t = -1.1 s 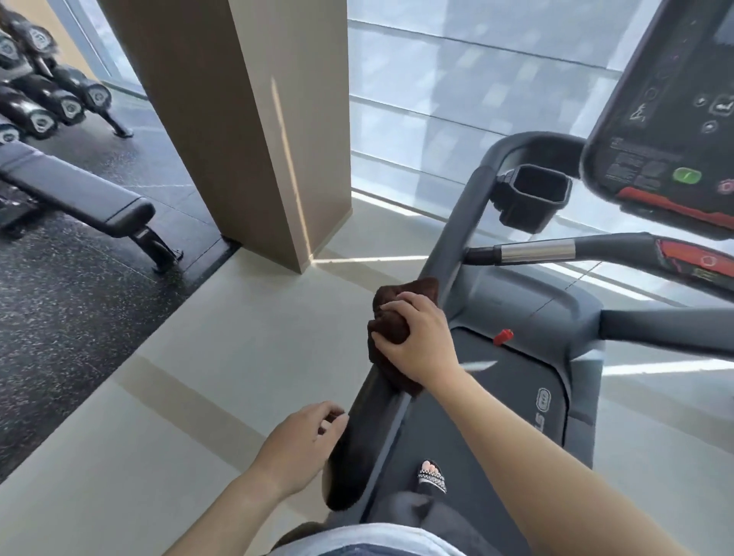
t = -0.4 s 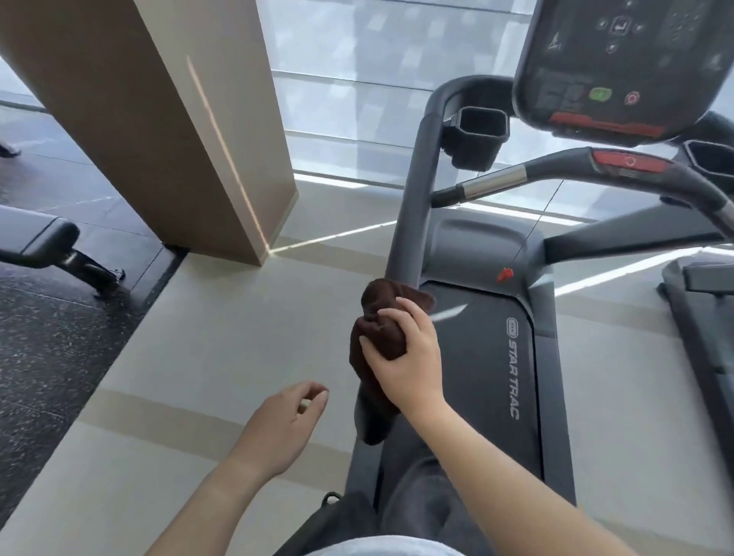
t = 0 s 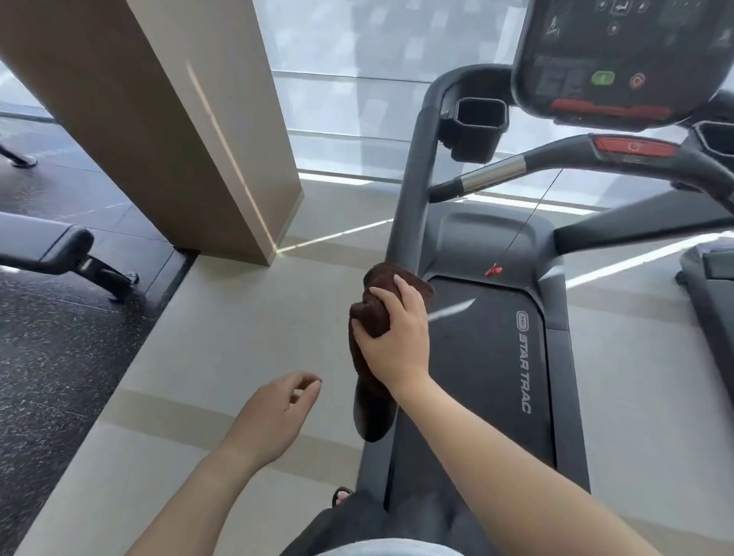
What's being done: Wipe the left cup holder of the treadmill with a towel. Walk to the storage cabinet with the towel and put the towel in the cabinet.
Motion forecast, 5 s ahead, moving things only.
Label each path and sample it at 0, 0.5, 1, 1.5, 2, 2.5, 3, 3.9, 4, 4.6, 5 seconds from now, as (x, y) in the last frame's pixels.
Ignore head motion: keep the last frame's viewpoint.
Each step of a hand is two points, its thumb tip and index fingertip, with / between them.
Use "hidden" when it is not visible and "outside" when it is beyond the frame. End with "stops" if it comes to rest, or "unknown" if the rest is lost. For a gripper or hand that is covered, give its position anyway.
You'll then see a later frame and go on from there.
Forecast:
dark brown towel: (381, 315) (455, 389) (649, 498) outside outside hidden hidden hidden hidden hidden hidden
left hand: (317, 383)/(324, 385) (378, 355)/(388, 355) (601, 421)/(606, 431) outside unknown
right hand: (355, 318)/(369, 290) (437, 391)/(445, 371) (630, 485)/(645, 469) outside unknown

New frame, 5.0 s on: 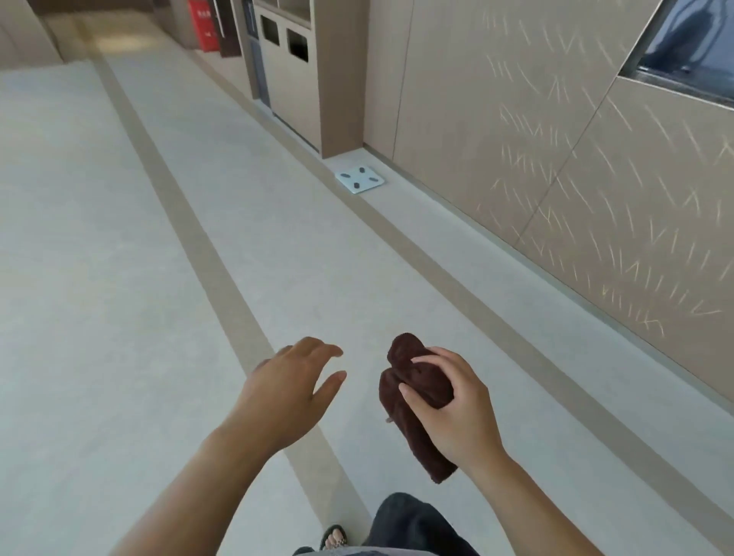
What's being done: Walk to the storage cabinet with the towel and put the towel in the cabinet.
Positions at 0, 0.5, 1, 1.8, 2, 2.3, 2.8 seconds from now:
dark brown towel: (416, 397) (395, 183) (332, 100) (291, 39) (278, 32) (268, 17) (273, 4)
left hand: (345, 370)/(347, 348) (357, 166)/(355, 165) (308, 96)/(306, 99) (271, 38)/(269, 43) (261, 31)/(260, 35) (254, 14)/(254, 18) (262, 0)/(263, 4)
right hand: (402, 389)/(410, 366) (387, 179)/(392, 170) (326, 97)/(327, 91) (286, 38)/(287, 34) (274, 31)/(274, 27) (264, 16)/(266, 13) (270, 3)/(272, 1)

